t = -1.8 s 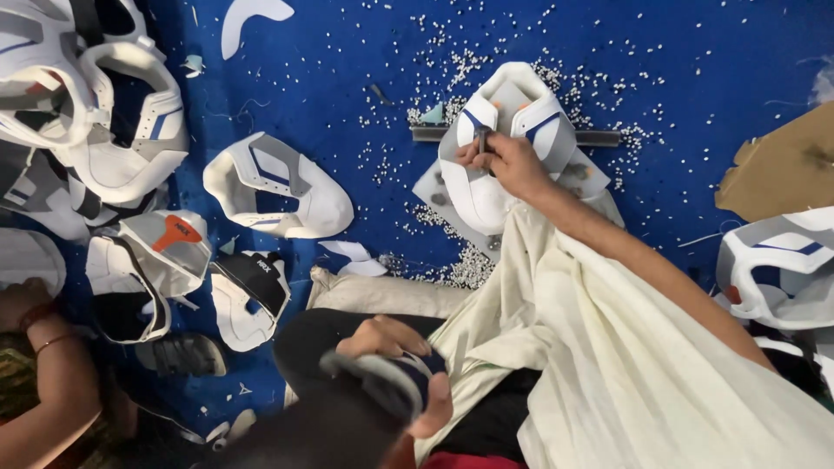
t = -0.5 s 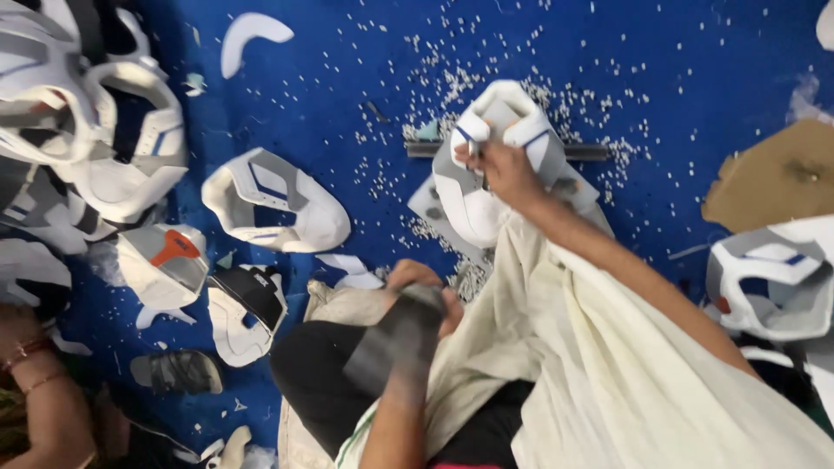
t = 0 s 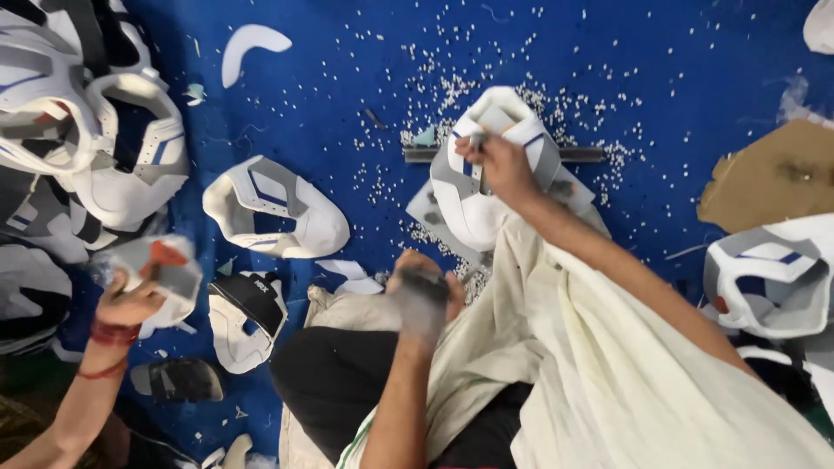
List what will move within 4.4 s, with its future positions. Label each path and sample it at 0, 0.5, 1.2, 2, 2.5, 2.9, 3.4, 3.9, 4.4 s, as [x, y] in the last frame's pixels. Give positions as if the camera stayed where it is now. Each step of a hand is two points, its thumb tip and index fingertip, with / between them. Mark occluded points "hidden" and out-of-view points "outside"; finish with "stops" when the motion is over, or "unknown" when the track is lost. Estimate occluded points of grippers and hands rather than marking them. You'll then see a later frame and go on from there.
flat metal striking bar with wrapped handle: [421, 302] [360, 386] [378, 339] [411, 321] [431, 311] stops
small metal hole punch: [476, 142] [479, 120] [475, 127] [579, 127] outside [580, 169] [540, 143] [538, 148] [536, 152]
white and grey shoe upper with blue stripes: [493, 167] [490, 165] [499, 169] [505, 130] hidden hidden hidden hidden hidden
white and grey shoe upper with blue stripes: [771, 279] [771, 279] [771, 279] [771, 279] [777, 259] [487, 185] [483, 156] [486, 155] [484, 164]
left hand: [456, 274]/[427, 262] [445, 295]/[410, 283] [464, 268]/[435, 245] [482, 138]/[454, 130] [335, 264]/[360, 266] [471, 218]/[399, 157] [454, 144]/[462, 111] [454, 229]/[471, 207] [472, 262]/[480, 232]
right hand: [479, 152]/[467, 149] [474, 137]/[466, 136] [475, 135]/[469, 127] [572, 131]/[564, 129] [817, 258]/outside [564, 185]/[558, 168] [521, 162]/[515, 116] [533, 221]/[506, 184] [522, 173]/[537, 178]

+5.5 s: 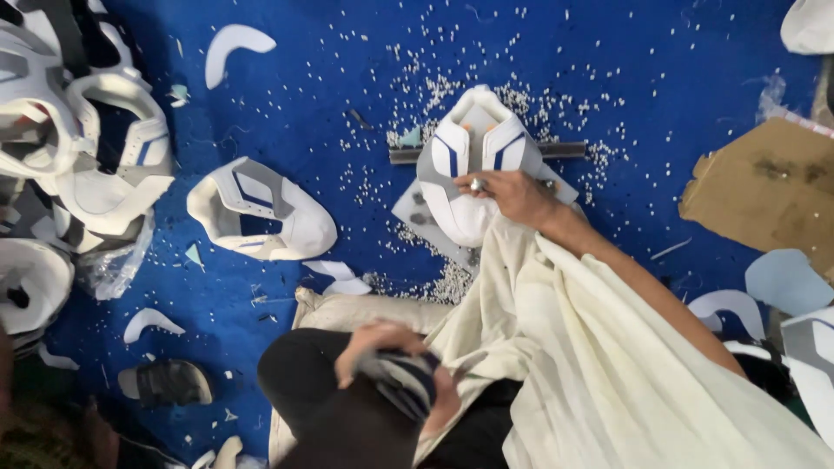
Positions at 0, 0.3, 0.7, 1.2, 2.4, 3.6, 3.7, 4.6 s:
flat metal striking bar with wrapped handle: [365, 417] [454, 243] [381, 401] [372, 357] [444, 269] [443, 308] stops
small metal hole punch: [477, 186] [492, 164] [488, 157] [488, 135] [494, 151] [621, 156] [605, 158] [596, 126]
white and grey shoe upper with blue stripes: [474, 163] [482, 154] [479, 161] [475, 157] [481, 165] [498, 163] stops
left hand: [459, 355]/[417, 328] [467, 302]/[442, 282] [459, 321]/[419, 283] [454, 303]/[421, 289] [461, 279]/[442, 264] [440, 292]/[411, 259] [429, 222]/[391, 187] [446, 278]/[414, 238]
right hand: [481, 190]/[460, 183] [483, 174]/[475, 169] [488, 168]/[481, 171] [487, 150]/[479, 152] [494, 146]/[482, 133] [612, 164]/[603, 159] [599, 167]/[589, 162] [577, 137]/[567, 130]

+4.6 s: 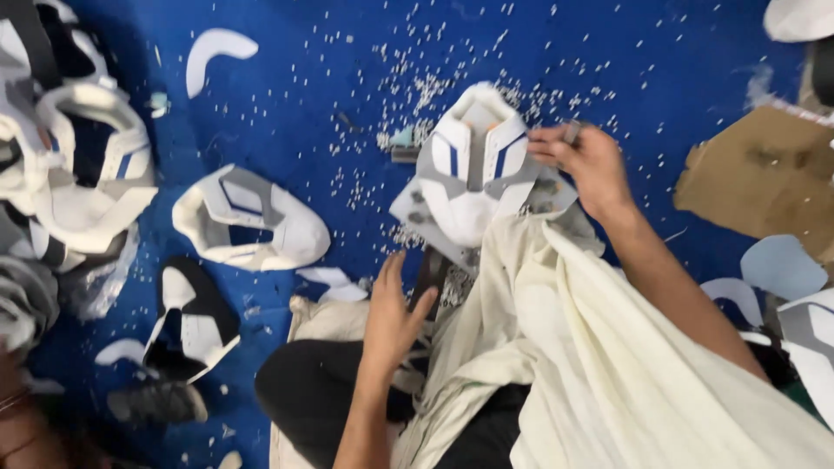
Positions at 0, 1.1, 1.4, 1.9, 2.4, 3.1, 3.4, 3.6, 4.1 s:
flat metal striking bar with wrapped handle: [425, 306] [389, 297] [431, 244] [368, 417] [377, 379] [426, 235] [405, 345] [424, 234] [425, 249]
small metal hole punch: [572, 133] [449, 179] [451, 174] [453, 167] [458, 151] [463, 148] [453, 145] [469, 132] [469, 144]
white and grey shoe upper with blue stripes: [476, 163] [472, 162] [473, 167] [475, 167] [474, 170] [479, 175] [475, 180] [483, 175] [488, 187]
left hand: [433, 291]/[398, 252] [434, 369]/[378, 315] [445, 296]/[417, 287] [441, 357]/[411, 342] [443, 313]/[410, 297] [444, 285]/[419, 281] [441, 289]/[412, 282] [447, 282]/[424, 275] [443, 299]/[414, 288]
right hand: [554, 144]/[544, 138] [445, 187]/[435, 177] [448, 201]/[438, 188] [453, 177]/[443, 175] [450, 161]/[443, 161] [454, 148]/[449, 153] [454, 153]/[443, 149] [459, 132]/[454, 135] [454, 153]/[450, 145]

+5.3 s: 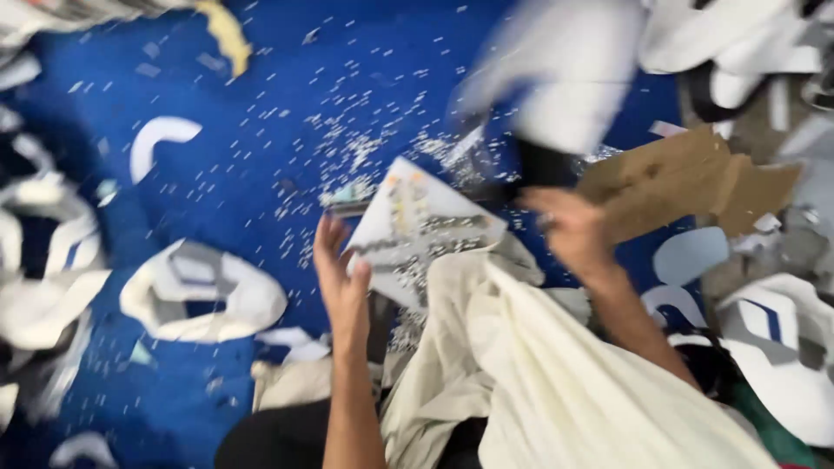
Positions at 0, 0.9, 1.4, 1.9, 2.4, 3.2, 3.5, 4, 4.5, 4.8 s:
flat metal striking bar with wrapped handle: [380, 332] hidden hidden [371, 341] [359, 361] [358, 313] outside [328, 330] [363, 299] [391, 275]
small metal hole punch: hidden hidden [454, 211] [473, 196] [409, 210] [411, 187] [403, 205] [405, 193] [406, 181] [403, 188]
black and white shoe upper: [554, 85] [404, 210] [399, 217] [399, 223] [403, 214] stops
left hand: [365, 255]/[325, 221] [382, 290]/[402, 257] [404, 324]/[406, 294] [380, 395]/[346, 355] [379, 418]/[345, 381] [396, 361]/[366, 343] [386, 401]/[346, 404] [391, 356]/[353, 335] [400, 341]/[368, 324] [411, 327]/[378, 309]
right hand: [550, 215]/[534, 201] [451, 251]/[426, 227] [442, 208]/[434, 208] [460, 207]/[459, 207] [406, 223]/[405, 223] [406, 195]/[399, 202] [401, 216]/[398, 219] [403, 205]/[397, 207] [404, 191]/[402, 195] [418, 220]/[390, 214]

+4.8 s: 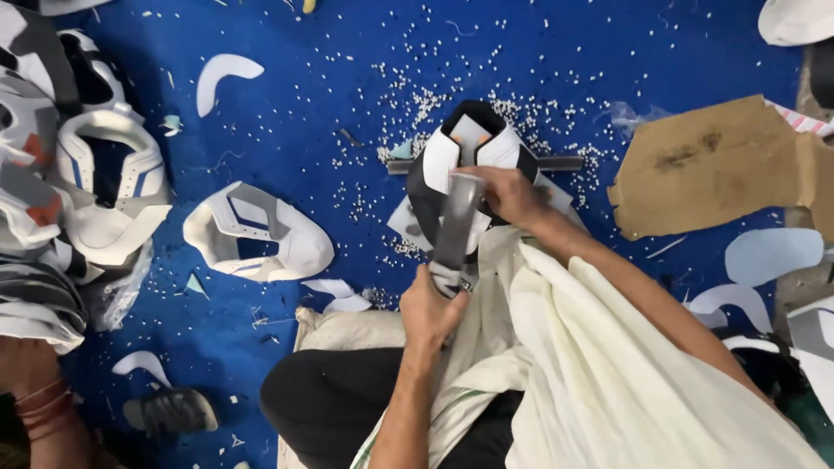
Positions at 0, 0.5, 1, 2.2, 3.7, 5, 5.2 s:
flat metal striking bar with wrapped handle: [455, 234] [422, 319] [363, 304] [381, 371] [417, 250] [397, 263] [357, 427]
small metal hole punch: [480, 147] [474, 160] [490, 124] [440, 196] [454, 157] [457, 132] [446, 137]
left hand: [463, 292]/[432, 267] [459, 286]/[431, 268] [443, 335]/[406, 314] [438, 312]/[402, 306] [440, 295]/[412, 282] [436, 309]/[399, 289] [419, 344]/[376, 340]
right hand: [489, 183]/[461, 172] [476, 164]/[462, 156] [483, 125]/[477, 131] [443, 199]/[428, 194] [448, 165]/[446, 171] [449, 133]/[447, 137] [438, 144]/[435, 139]

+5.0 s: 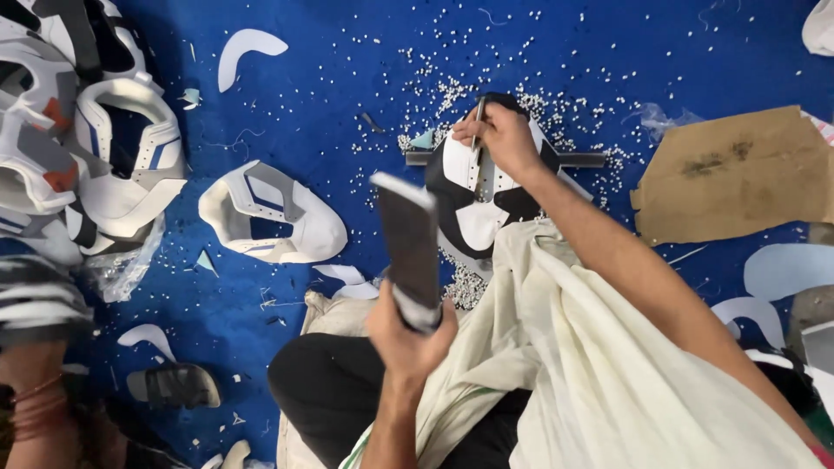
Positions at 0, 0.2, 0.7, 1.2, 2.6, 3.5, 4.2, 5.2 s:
flat metal striking bar with wrapped handle: [410, 250] [364, 410] [410, 271] [422, 276] stops
small metal hole punch: [478, 120] [467, 125] [500, 105] [605, 155] hidden hidden hidden hidden
white shoe upper with orange and grey heel: hidden hidden hidden hidden outside [660, 202] stops
black and white shoe upper: hidden hidden hidden hidden hidden outside outside [635, 17]
left hand: [449, 298]/[413, 276] [432, 332]/[389, 326] [427, 330]/[396, 315] [430, 241]/[385, 214] [419, 234]/[404, 219] [424, 233]/[409, 215] [425, 239]/[413, 224] [428, 232]/[420, 223]
right hand: [471, 121]/[468, 125] [459, 132]/[456, 126] [497, 98]/[487, 102] [589, 167]/[577, 153] outside outside outside [754, 210]/[734, 204]

